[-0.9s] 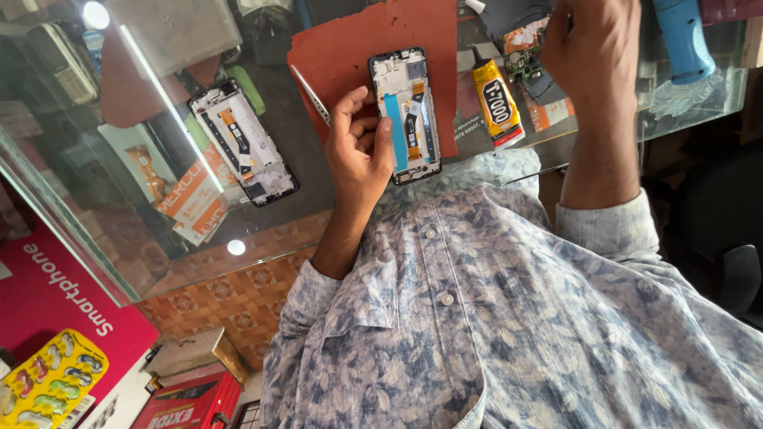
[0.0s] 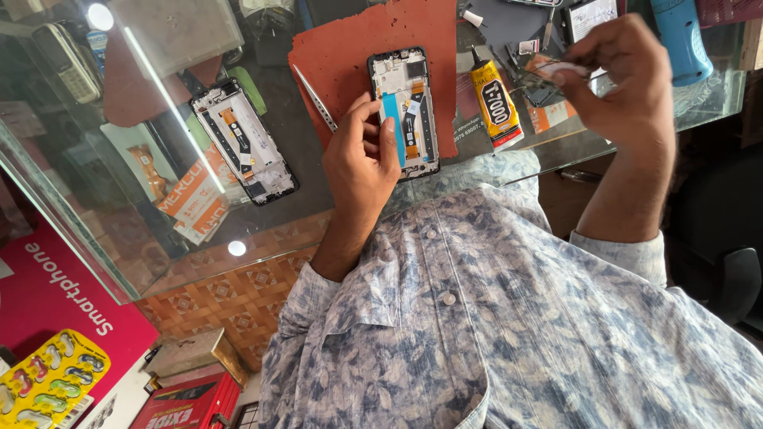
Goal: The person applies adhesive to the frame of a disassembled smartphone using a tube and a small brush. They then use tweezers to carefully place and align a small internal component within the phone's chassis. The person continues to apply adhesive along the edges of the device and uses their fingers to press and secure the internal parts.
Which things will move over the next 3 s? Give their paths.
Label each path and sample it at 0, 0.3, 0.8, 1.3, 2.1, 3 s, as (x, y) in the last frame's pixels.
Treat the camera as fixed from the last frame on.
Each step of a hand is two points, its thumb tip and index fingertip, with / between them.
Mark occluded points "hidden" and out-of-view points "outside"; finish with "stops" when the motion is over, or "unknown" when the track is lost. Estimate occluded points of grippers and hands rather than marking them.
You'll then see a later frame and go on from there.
small green phone circuit board with copper shield: (553, 69) (529, 105) (435, 140) (441, 173) (421, 123) (375, 126)
left hand: (390, 118)/(376, 102) (409, 131)/(416, 116) (424, 152)/(418, 130) (436, 184)/(424, 169) (414, 164)/(398, 114) (380, 132)/(372, 112)
right hand: (562, 72)/(583, 49) (557, 97)/(565, 91) (475, 150)/(477, 129) (467, 145)/(478, 154) (436, 137)/(456, 142) (518, 200)/(536, 190)

